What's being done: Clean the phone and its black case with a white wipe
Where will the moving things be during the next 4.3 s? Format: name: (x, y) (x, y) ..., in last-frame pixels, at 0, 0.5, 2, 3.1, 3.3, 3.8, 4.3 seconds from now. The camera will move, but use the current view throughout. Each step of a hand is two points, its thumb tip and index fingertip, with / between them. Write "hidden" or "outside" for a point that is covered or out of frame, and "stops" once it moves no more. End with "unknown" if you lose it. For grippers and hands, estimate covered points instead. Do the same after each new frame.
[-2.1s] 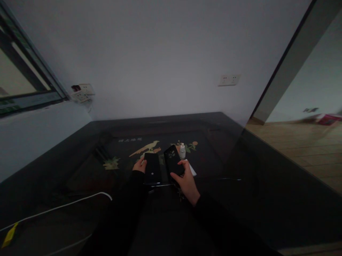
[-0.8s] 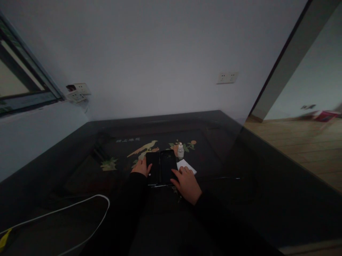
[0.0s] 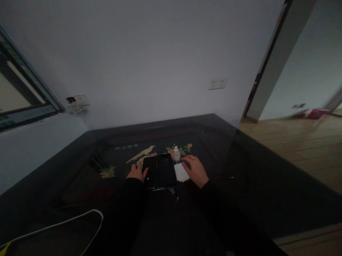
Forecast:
small white bottle cap: (176, 148) (174, 147) (175, 147) (182, 141) (183, 158) (181, 145) (174, 146)
left hand: (147, 167)/(142, 162) (177, 156)/(173, 150) (177, 155)/(174, 153) stops
right hand: (183, 163)/(180, 160) (174, 146)/(174, 143) (173, 147)/(173, 144) (181, 140)/(180, 140) (183, 155)/(182, 155) (181, 144)/(180, 144) (172, 144)/(173, 142)

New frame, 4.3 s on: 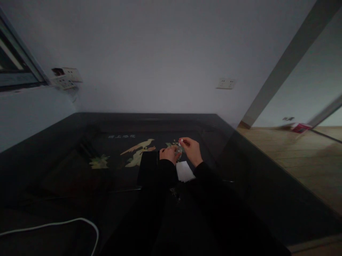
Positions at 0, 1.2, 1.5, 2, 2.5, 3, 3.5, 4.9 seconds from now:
black phone case: hidden hidden (185, 170) (185, 170) (184, 178) (187, 192) (180, 183) (178, 180)
white wipe: (185, 171) (185, 171) (188, 177) (192, 166) (194, 162) (176, 165) (175, 164) (171, 168)
left hand: (180, 153)/(177, 151) (179, 155)/(173, 142) (170, 169)/(170, 159) (162, 168)/(158, 165) (160, 169)/(157, 160) (169, 180)/(170, 167) (166, 176)/(167, 166) (165, 178)/(165, 170)
right hand: (179, 141)/(179, 139) (182, 165)/(181, 159) (186, 165)/(185, 160) (192, 162)/(188, 161) (194, 161)/(192, 158) (181, 173)/(172, 162) (181, 172)/(171, 162) (174, 174)/(167, 166)

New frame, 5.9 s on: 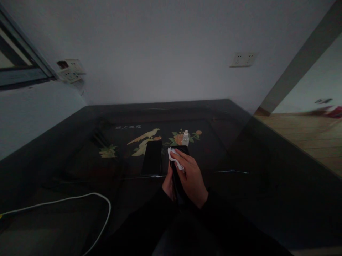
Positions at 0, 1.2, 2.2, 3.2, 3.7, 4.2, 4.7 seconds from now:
black phone case: (180, 175) (179, 175) (174, 172) (173, 172) (173, 175) (163, 164) (157, 162)
white wipe: (174, 158) (182, 155) (167, 169) (167, 170) (167, 171) (161, 184) (163, 180)
left hand: (170, 168)/(173, 159) (169, 166)/(172, 158) (167, 164)/(175, 157) (166, 165)/(175, 158) (165, 165)/(174, 159) (150, 155)/(168, 152) (145, 153)/(164, 153)
right hand: (180, 165)/(170, 154) (188, 164)/(177, 150) (176, 175)/(161, 165) (176, 177)/(161, 168) (177, 178)/(162, 169) (169, 191)/(155, 185) (172, 185)/(160, 180)

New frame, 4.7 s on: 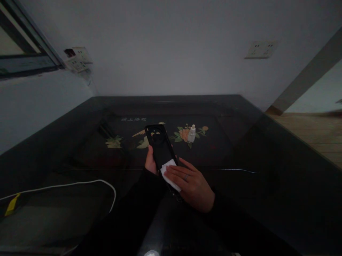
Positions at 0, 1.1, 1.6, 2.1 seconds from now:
left hand: (151, 146)/(171, 146) (151, 145)/(165, 142) unknown

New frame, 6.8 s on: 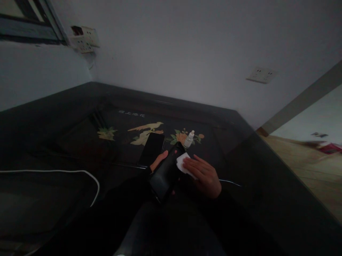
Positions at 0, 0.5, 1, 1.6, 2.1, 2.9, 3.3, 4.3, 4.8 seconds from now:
black phone case: hidden (168, 175) (170, 176) (173, 178) (172, 178) (172, 181) (171, 176) (173, 184) (171, 181)
right hand: (191, 176)/(181, 169) (191, 172)/(182, 167) (189, 180)/(181, 173) (196, 169)/(186, 162) (195, 169)/(186, 161) (196, 168)/(186, 160) (196, 169)/(187, 162) (196, 168)/(186, 161) (198, 167)/(187, 160)

